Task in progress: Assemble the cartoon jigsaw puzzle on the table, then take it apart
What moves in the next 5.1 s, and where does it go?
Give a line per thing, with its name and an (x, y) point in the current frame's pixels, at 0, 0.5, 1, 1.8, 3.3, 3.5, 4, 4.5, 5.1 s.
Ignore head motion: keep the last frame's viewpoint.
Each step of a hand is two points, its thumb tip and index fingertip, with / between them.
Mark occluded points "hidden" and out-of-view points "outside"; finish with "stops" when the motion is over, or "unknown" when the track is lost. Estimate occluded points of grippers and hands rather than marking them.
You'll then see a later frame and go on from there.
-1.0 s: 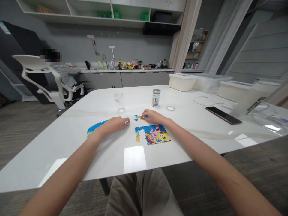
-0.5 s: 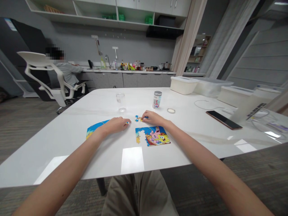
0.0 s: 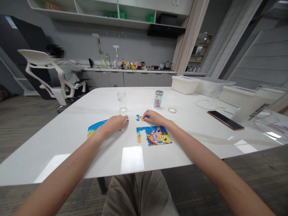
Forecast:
yellow and blue puzzle piece: (127, 121) (128, 121) (130, 122) (131, 124) (136, 123) stops
blue puzzle piece: (147, 117) (147, 117) (148, 118) (146, 119) (139, 120) (138, 119) (142, 118) (146, 117) (147, 118)
left hand: (127, 122)/(126, 120) (129, 122)/(128, 122) (128, 123)/(128, 122) (130, 125)/(130, 123) (134, 125)/(134, 121) (135, 122)/(133, 122) (135, 124)/(135, 121) (133, 122)/(132, 119) (132, 122)/(130, 121)
right hand: (144, 119)/(143, 120) (144, 120)/(143, 119) (143, 121)/(143, 121) (142, 122)/(143, 121) (140, 122)/(141, 122) (138, 122)/(139, 122) (138, 121)/(140, 123) (147, 114)/(144, 114) (148, 120)/(148, 118)

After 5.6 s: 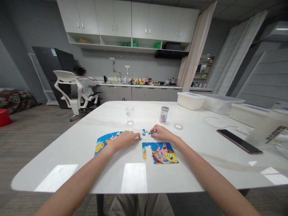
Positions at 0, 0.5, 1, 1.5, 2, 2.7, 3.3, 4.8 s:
blue puzzle piece: (151, 133) (148, 136) (148, 136) (148, 136) (149, 137) (148, 139) stops

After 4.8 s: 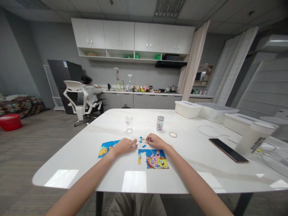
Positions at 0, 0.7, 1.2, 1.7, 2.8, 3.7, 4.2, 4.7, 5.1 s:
blue puzzle piece: (144, 146) (144, 146) (144, 146) (144, 146) (144, 142) (145, 142) (140, 141) (139, 140) (138, 139)
left hand: (136, 145)/(135, 143) (135, 146)/(135, 145) (133, 144)/(134, 143) (134, 145)/(134, 144) (136, 142)/(136, 143) (135, 148)/(134, 144) (139, 144)/(138, 140) (142, 142)/(140, 143) (142, 140)/(139, 141)
right hand: (148, 142)/(146, 141) (147, 143)/(144, 145) (148, 143)/(145, 143) (146, 145)/(145, 143) (146, 144)/(145, 144) (148, 142)/(145, 141) (140, 143)/(142, 141) (140, 141)/(143, 140) (142, 137)/(143, 135)

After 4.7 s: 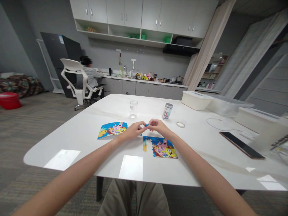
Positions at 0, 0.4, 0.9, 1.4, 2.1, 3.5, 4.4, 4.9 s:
right hand: (146, 128)/(149, 126) (148, 123)/(149, 121) (148, 123)/(149, 123) (148, 123)/(150, 123) (146, 123)/(150, 123) (148, 125)/(150, 123) stops

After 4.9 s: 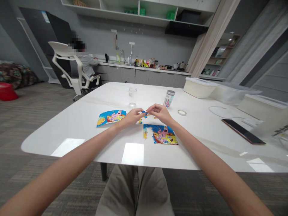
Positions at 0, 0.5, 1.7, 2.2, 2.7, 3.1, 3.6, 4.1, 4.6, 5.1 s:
blue puzzle piece: (145, 112) (147, 112) (146, 114) (145, 120) stops
left hand: (150, 114)/(145, 117) (150, 116)/(146, 120) (144, 116)/(141, 122) (141, 119)/(143, 119) (142, 121)/(143, 121) (137, 119)/(136, 119) (137, 121)/(138, 121) (141, 122)/(141, 119) stops
right hand: (148, 113)/(150, 112) (148, 111)/(147, 110) (150, 114)/(149, 112) (150, 116)/(147, 114) (152, 117)/(148, 114) (150, 117)/(148, 114) stops

